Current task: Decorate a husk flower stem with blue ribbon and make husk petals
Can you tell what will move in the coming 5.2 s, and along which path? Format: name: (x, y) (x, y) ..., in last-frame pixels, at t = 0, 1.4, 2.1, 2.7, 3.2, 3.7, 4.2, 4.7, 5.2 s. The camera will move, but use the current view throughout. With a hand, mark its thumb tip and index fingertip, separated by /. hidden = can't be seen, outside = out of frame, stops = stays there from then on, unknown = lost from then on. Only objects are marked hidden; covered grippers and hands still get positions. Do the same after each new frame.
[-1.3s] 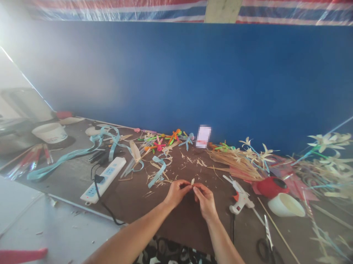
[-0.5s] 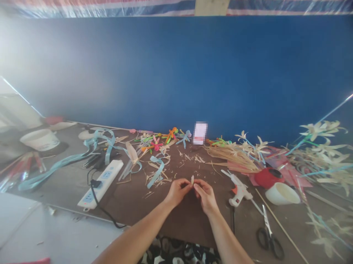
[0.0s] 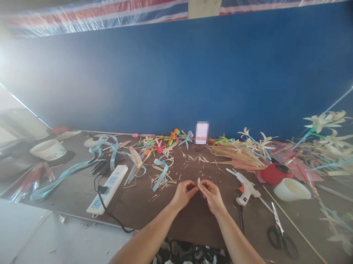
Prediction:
small pale husk piece: (199, 182) (199, 183) (197, 181) (193, 178) stops
white hot glue gun: (247, 189) (247, 189) (247, 189) (248, 185) (217, 190) (213, 190) stops
left hand: (198, 188)/(198, 188) (199, 188)/(198, 189) (197, 185)/(197, 186) (193, 183)/(194, 185) stops
right hand: (200, 184)/(200, 186) (200, 185)/(200, 188) (239, 193)/(243, 195) (249, 194)/(251, 192) (218, 198)/(218, 197) (214, 198)/(215, 197) stops

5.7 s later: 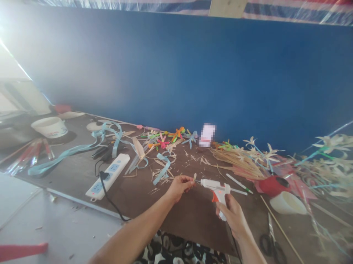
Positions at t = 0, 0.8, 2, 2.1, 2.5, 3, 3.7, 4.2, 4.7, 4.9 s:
white hot glue gun: (218, 191) (219, 192) (249, 196) stops
right hand: (217, 200)/(219, 201) (218, 201)/(220, 201) (245, 202)/(247, 203) (244, 204)/(247, 205) (204, 184)/(202, 185) (199, 180)/(197, 181) (198, 180)/(195, 179) (200, 181)/(198, 180) stops

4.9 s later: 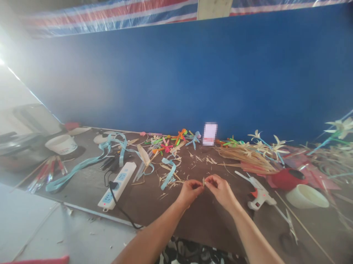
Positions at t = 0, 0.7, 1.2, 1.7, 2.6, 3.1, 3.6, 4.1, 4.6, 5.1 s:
small pale husk piece: (204, 181) (204, 182) (205, 182) (201, 177) (200, 174) (200, 176) (201, 176) (200, 176) (202, 178) (202, 178)
pointed husk petal: hidden hidden hidden hidden (212, 166) (201, 176) (200, 175) (200, 176) (202, 178) (202, 178)
left hand: (205, 187)/(205, 187) (205, 187)/(204, 186) (205, 188)/(206, 188) (202, 182)/(203, 184) (201, 180)/(202, 181) (202, 181)/(202, 181) (201, 181)/(203, 180) (202, 180)/(203, 180) (203, 182)/(203, 182) (203, 182)/(204, 182)
right hand: (207, 182)/(206, 183) (206, 186)/(205, 186) (207, 185)/(206, 187) (217, 173)/(215, 174) (215, 168)/(214, 170) (206, 184)/(202, 183) (205, 186)/(200, 179) (207, 184)/(204, 183) (206, 184)/(205, 187) (205, 186)/(204, 188)

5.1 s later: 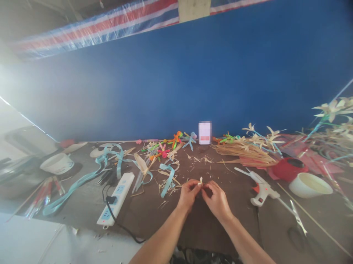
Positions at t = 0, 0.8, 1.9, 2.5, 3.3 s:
small pale husk piece: (201, 180) (201, 180) (215, 191) (197, 187) (192, 182)
left hand: (201, 185)/(203, 185) (202, 186)/(203, 186) (207, 189)/(209, 183) (190, 184)/(193, 169) (145, 183)/(141, 176)
right hand: (204, 188)/(204, 191) (204, 185)/(205, 188) (217, 193)/(218, 195) (206, 204)/(204, 206) (200, 194)/(198, 195)

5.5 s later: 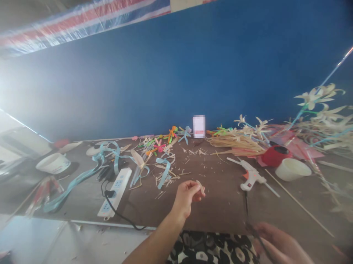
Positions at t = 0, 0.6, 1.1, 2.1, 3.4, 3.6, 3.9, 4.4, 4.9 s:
black-handled scissors: (256, 235) (215, 224) (216, 223) (218, 225) (217, 224) (217, 223) stops
left hand: (200, 185)/(201, 190) (195, 188)/(196, 192) (196, 187)/(196, 194) (196, 190)/(196, 194) (199, 194)/(198, 198) (199, 194)/(198, 198) (198, 193)/(198, 198) (197, 192)/(196, 196) (197, 192)/(196, 195)
right hand: (249, 236)/(247, 236) (214, 235)/(220, 234) (214, 233)/(221, 234) (215, 234)/(224, 236) (214, 234)/(224, 236) (214, 234)/(223, 236) (216, 228)/(221, 235) (216, 226)/(219, 234) (215, 225)/(219, 232)

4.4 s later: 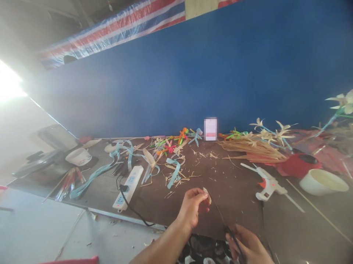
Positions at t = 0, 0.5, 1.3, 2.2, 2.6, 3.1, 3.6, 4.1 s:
small pale husk piece: (207, 194) (208, 194) (201, 188) (202, 192) (200, 197) (202, 195) (201, 194) hidden
black-handled scissors: (226, 227) (227, 227) (227, 221) (226, 221) (226, 213) (219, 210) (218, 210) (222, 196)
left hand: (207, 194)/(206, 198) (207, 194)/(206, 198) (203, 194)/(201, 191) (205, 197)/(204, 196) (205, 200)/(205, 197) (204, 197)/(207, 199) (206, 196)/(206, 197) (210, 199)/(210, 199)
right hand: (226, 232)/(229, 241) (225, 230)/(230, 239) (225, 227)/(227, 234) (225, 224)/(227, 231) (225, 216)/(228, 222) (217, 215)/(223, 219) (216, 218)/(222, 219) (215, 200)/(222, 195)

